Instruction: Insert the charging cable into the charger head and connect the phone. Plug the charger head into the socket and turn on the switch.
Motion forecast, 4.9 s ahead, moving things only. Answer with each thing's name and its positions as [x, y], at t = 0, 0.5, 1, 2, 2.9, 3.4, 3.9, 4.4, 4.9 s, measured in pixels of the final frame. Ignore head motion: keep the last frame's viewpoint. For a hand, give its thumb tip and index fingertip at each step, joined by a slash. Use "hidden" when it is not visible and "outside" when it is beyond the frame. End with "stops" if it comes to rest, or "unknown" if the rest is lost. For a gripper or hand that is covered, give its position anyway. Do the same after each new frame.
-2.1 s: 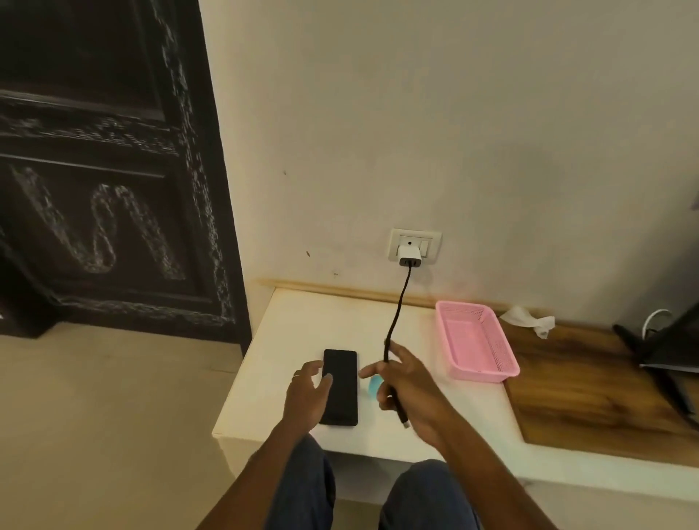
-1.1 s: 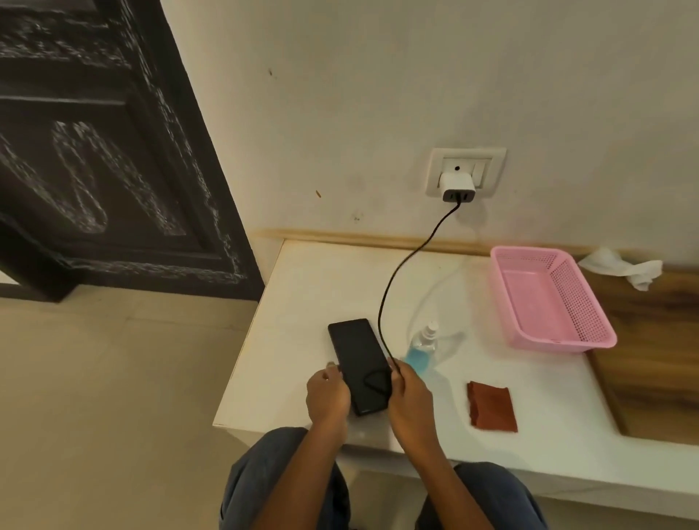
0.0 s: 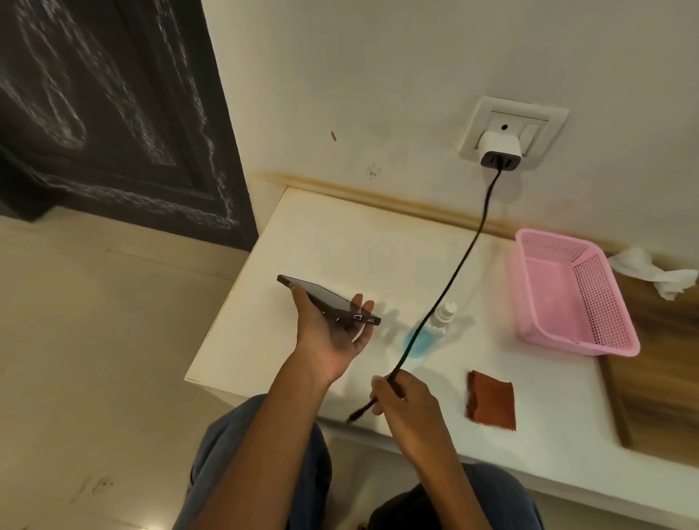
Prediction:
black smartphone: [328, 301] [326, 297] [334, 298] [342, 297] [346, 265] [347, 273] stops
black charging cable: [444, 293] [496, 292] [497, 303] [479, 294] [486, 296] [436, 275] [454, 287] [476, 293] [477, 293]
left hand: [299, 278]/[348, 290] [292, 274]/[351, 289] [316, 269]/[367, 299] [338, 270]/[370, 300] [320, 256]/[371, 256] [312, 264]/[373, 262] [312, 262]/[373, 262] [313, 263]/[368, 258] [316, 262]/[370, 256]
right hand: [374, 376]/[372, 392] [366, 352]/[378, 342] [379, 328]/[386, 311] [383, 330]/[383, 319] [381, 325]/[370, 343] [367, 329]/[365, 343] [363, 339]/[367, 352] [526, 268]/[525, 265] [480, 161]/[499, 168]

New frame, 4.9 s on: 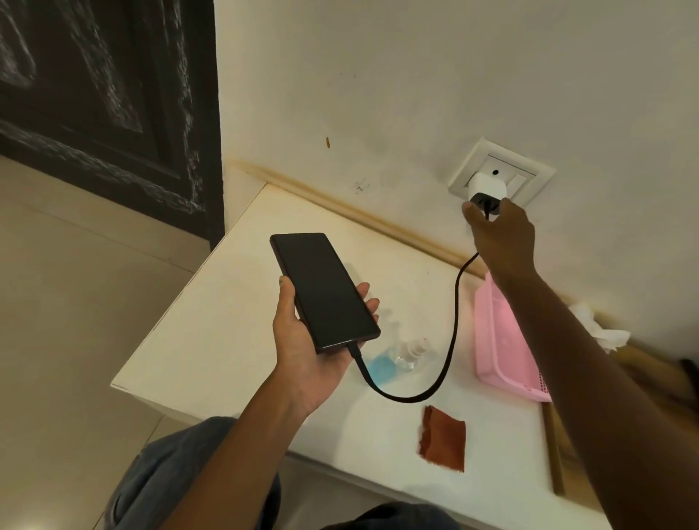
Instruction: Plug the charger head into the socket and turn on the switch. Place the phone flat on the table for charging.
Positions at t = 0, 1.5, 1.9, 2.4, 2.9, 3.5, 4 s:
black smartphone: [324, 291] [342, 294] [344, 295] [345, 294] [345, 294] [338, 291] [337, 292]
black charging cable: [454, 333] [467, 344] stops
left hand: [293, 274]/[350, 276] [311, 277]/[368, 282] [311, 276]/[367, 284] [311, 277]/[367, 284] [311, 276]/[367, 284] [305, 274]/[361, 277] [305, 277]/[358, 278]
right hand: [472, 200]/[486, 209] [504, 209]/[501, 232] [488, 260]/[509, 204] [464, 256]/[490, 206] [471, 261]/[491, 211] [496, 264]/[522, 254] [477, 297]/[435, 307]

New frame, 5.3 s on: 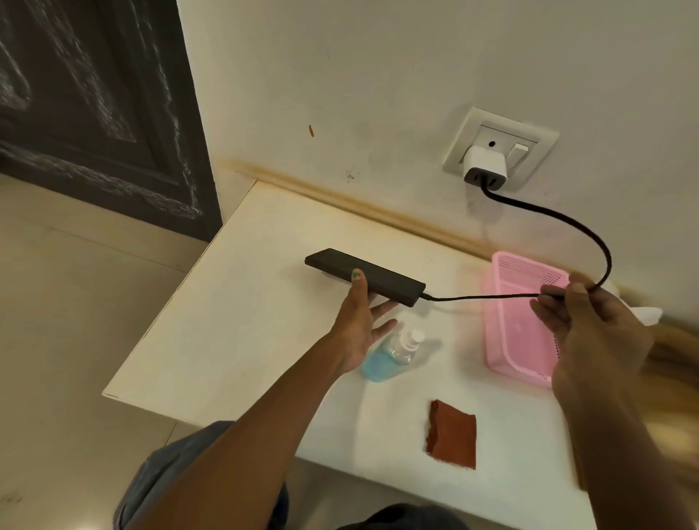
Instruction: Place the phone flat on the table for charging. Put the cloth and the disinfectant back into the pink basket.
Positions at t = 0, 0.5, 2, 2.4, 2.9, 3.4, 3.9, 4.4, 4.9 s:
black smartphone: [365, 276] [370, 286] [376, 286] stops
black charging cable: [606, 271] [586, 257] [566, 285] stops
small reddish-brown cloth: [451, 434] [451, 434] [451, 434] [451, 434] [451, 438] [524, 424] [593, 353] [520, 350] [521, 349]
left hand: [356, 268]/[377, 272] [376, 285]/[383, 300] [377, 314]/[377, 320] [375, 310]/[370, 315] [350, 358]/[362, 363] [355, 408]/[358, 408] [340, 370]/[310, 343] stops
right hand: [579, 279]/[566, 274] [548, 279]/[544, 271] [521, 323]/[552, 309] [466, 398]/[474, 381] [456, 429]/[463, 431] [536, 416]/[538, 405] [592, 342]/[603, 342] [527, 350]/[527, 345] [536, 345]/[541, 344]

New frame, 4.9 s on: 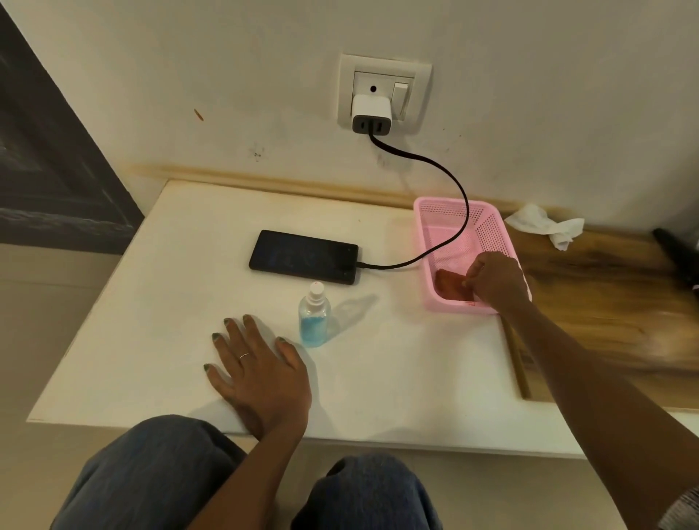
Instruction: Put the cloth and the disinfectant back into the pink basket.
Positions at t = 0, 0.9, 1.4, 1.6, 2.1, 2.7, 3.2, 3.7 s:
small clear bottle of blue disinfectant: [315, 316] [315, 316] [315, 316] [315, 316] [315, 316] [315, 314] [461, 260] [494, 229]
right hand: [468, 278]/[472, 276] [473, 272]/[471, 272] [464, 276]/[466, 267] [454, 269]/[447, 268] [436, 289]/[420, 283] [298, 324]/[322, 292] [439, 274]/[473, 243] [475, 231]/[504, 219]

